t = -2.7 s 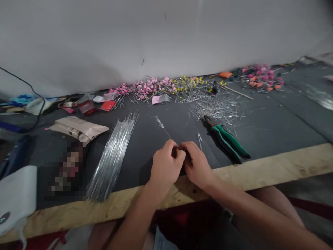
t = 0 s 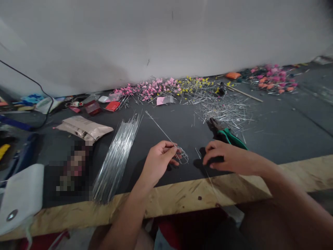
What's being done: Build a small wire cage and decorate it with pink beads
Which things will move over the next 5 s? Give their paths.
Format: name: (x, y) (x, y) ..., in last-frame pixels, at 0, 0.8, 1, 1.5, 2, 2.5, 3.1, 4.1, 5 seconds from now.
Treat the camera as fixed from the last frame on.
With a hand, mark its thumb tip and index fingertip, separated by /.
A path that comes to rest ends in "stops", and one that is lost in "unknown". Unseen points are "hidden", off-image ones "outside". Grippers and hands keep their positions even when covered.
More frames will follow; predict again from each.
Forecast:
small wire cage with long stem: (180, 153) (183, 151) (182, 153) (181, 163) (187, 161) (188, 151) (185, 146) (183, 141) (189, 143)
thin bent silver wire: (206, 171) (207, 187) (205, 175) (201, 145) (205, 141) (204, 143) (199, 133) (251, 131) (222, 156)
left hand: (177, 147)/(178, 147) (180, 149)/(179, 144) (181, 149)/(181, 146) (181, 157)/(180, 155) (184, 152)/(186, 150) (186, 152)/(188, 149) (183, 152)/(184, 149) (184, 150)/(183, 145) (190, 154)/(188, 148)
right hand: (209, 165)/(203, 167) (212, 170)/(210, 177) (213, 159)/(215, 164) (200, 158)/(199, 161) (204, 153)/(204, 156) (194, 156)/(191, 156) (198, 144)/(190, 139) (219, 140)/(210, 139) (198, 155)/(186, 154)

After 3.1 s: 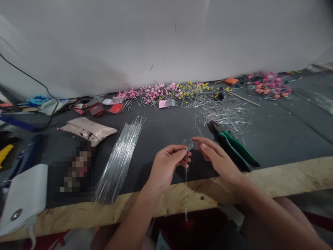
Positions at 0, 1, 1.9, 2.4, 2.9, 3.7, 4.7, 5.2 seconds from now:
small wire cage with long stem: (188, 147) (186, 142) (192, 143) (198, 146) (201, 152) (196, 148) (190, 145) (185, 144)
thin bent silver wire: (201, 135) (249, 132) (224, 155) (221, 155) hidden hidden (203, 155) (202, 151)
left hand: (186, 151)/(187, 149) (187, 150)/(186, 145) (193, 154)/(191, 149) (197, 160)/(200, 157) (199, 169)/(204, 169) (199, 162)/(203, 159) (192, 156)/(195, 156) (186, 153)/(189, 152)
right hand: (201, 144)/(192, 140) (220, 140)/(212, 140) (201, 154)/(189, 154) (198, 157)/(192, 163) (201, 170)/(192, 176) (214, 164)/(208, 146) (234, 167)/(224, 169) (226, 152)/(217, 150)

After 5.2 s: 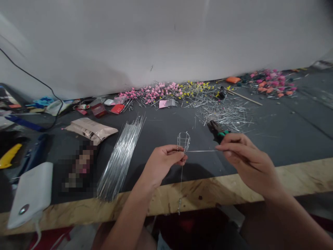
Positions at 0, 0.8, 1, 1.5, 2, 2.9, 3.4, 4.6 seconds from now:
small wire cage with long stem: (183, 144) (189, 143) (192, 143) (193, 143) (194, 143) (194, 141) (197, 142) (197, 141)
thin bent silver wire: (199, 151) (195, 148) (196, 149) (196, 148) (194, 149) (188, 150) (188, 151) hidden
left hand: (184, 153)/(187, 152) (189, 155)/(192, 146) (190, 156)/(196, 145) (190, 156)/(197, 145) (192, 157)/(195, 145) (190, 153)/(191, 145) (191, 154)/(194, 144) (193, 153)/(199, 145)
right hand: (224, 153)/(214, 150) (203, 149)/(203, 149) (203, 146)/(203, 145) (205, 144)/(206, 143) (201, 145)/(204, 144) (199, 146)/(200, 148) (199, 146)/(201, 142) (201, 146)/(199, 140)

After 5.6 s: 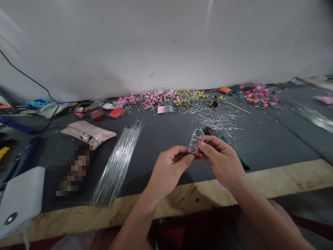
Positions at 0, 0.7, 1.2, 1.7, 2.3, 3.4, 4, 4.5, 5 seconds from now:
small wire cage with long stem: (196, 142) (202, 141) (198, 143) (198, 145) (200, 147) (198, 145) (198, 143) (188, 138) (186, 140)
thin bent silver wire: hidden hidden hidden (198, 188) (198, 203) hidden hidden hidden hidden
left hand: (195, 155)/(198, 154) (198, 160)/(203, 163) (199, 158)/(200, 165) (199, 161)/(202, 164) (195, 166)/(200, 171) (195, 159)/(193, 159) (193, 156)/(197, 156) (189, 152)/(190, 150) (191, 153)/(194, 154)
right hand: (200, 144)/(197, 141) (207, 142)/(205, 141) (203, 143)/(200, 142) (199, 151)/(199, 145) (200, 153)/(199, 148) (194, 152)/(197, 148) (195, 150)/(199, 147) (191, 158)/(191, 147) (194, 152)/(190, 147)

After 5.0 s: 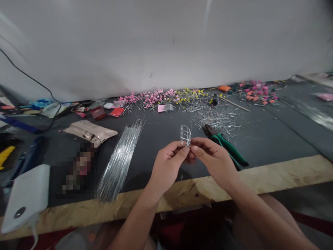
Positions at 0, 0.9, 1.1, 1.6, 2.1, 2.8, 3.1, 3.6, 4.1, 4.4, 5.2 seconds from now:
small wire cage with long stem: (185, 136) (187, 135) (188, 133) (188, 134) (190, 138) (187, 139) (182, 138) (178, 145) (179, 162) (176, 180) (191, 190)
thin bent silver wire: hidden hidden hidden hidden hidden (190, 174) (203, 181) (228, 194) hidden hidden (258, 193)
left hand: (189, 149)/(193, 150) (193, 148)/(194, 145) (193, 148)/(193, 145) (187, 146)/(191, 145) (188, 149)/(191, 154) (190, 147)/(187, 140) (183, 143)/(183, 144) (177, 151)/(180, 139) (185, 166)/(186, 152) (178, 185)/(195, 174) (203, 214)/(210, 204)
right hand: (193, 148)/(189, 144) (195, 141)/(192, 145) (196, 140)/(193, 144) (195, 142)/(193, 144) (194, 145)/(193, 150) (187, 152)/(185, 155) (186, 150)/(184, 152) (184, 158)/(185, 162) (191, 177)/(193, 184) (189, 193)/(189, 200) (204, 211)/(202, 209)

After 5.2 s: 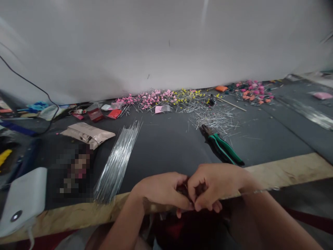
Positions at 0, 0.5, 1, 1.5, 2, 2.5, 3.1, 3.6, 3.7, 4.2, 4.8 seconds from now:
small wire cage with long stem: (186, 191) (194, 186) (187, 171) (180, 163) (176, 158) (179, 156) (179, 157) (179, 156) (179, 156) stops
thin bent silver wire: (250, 192) (246, 175) (245, 169) (205, 160) (200, 140) (195, 123) (211, 128) (222, 132) (222, 133) (220, 135) (223, 143)
left hand: (197, 214)/(204, 204) (198, 201)/(210, 196) (198, 181)/(196, 170) (190, 167)/(190, 161) (186, 158)/(186, 157) (191, 156)/(188, 153) (191, 158)/(185, 154) (189, 155)/(185, 157) (189, 154)/(184, 157) (186, 153)/(184, 154) (184, 153)/(179, 159)
right hand: (198, 211)/(197, 209) (206, 201)/(204, 198) (197, 181)/(195, 171) (188, 155)/(188, 157) (184, 153)/(184, 151) (187, 145)/(188, 146) (192, 148)/(191, 150) (192, 150)/(191, 153) (192, 151)/(191, 153) (193, 149)/(191, 151) (190, 158)/(187, 156)

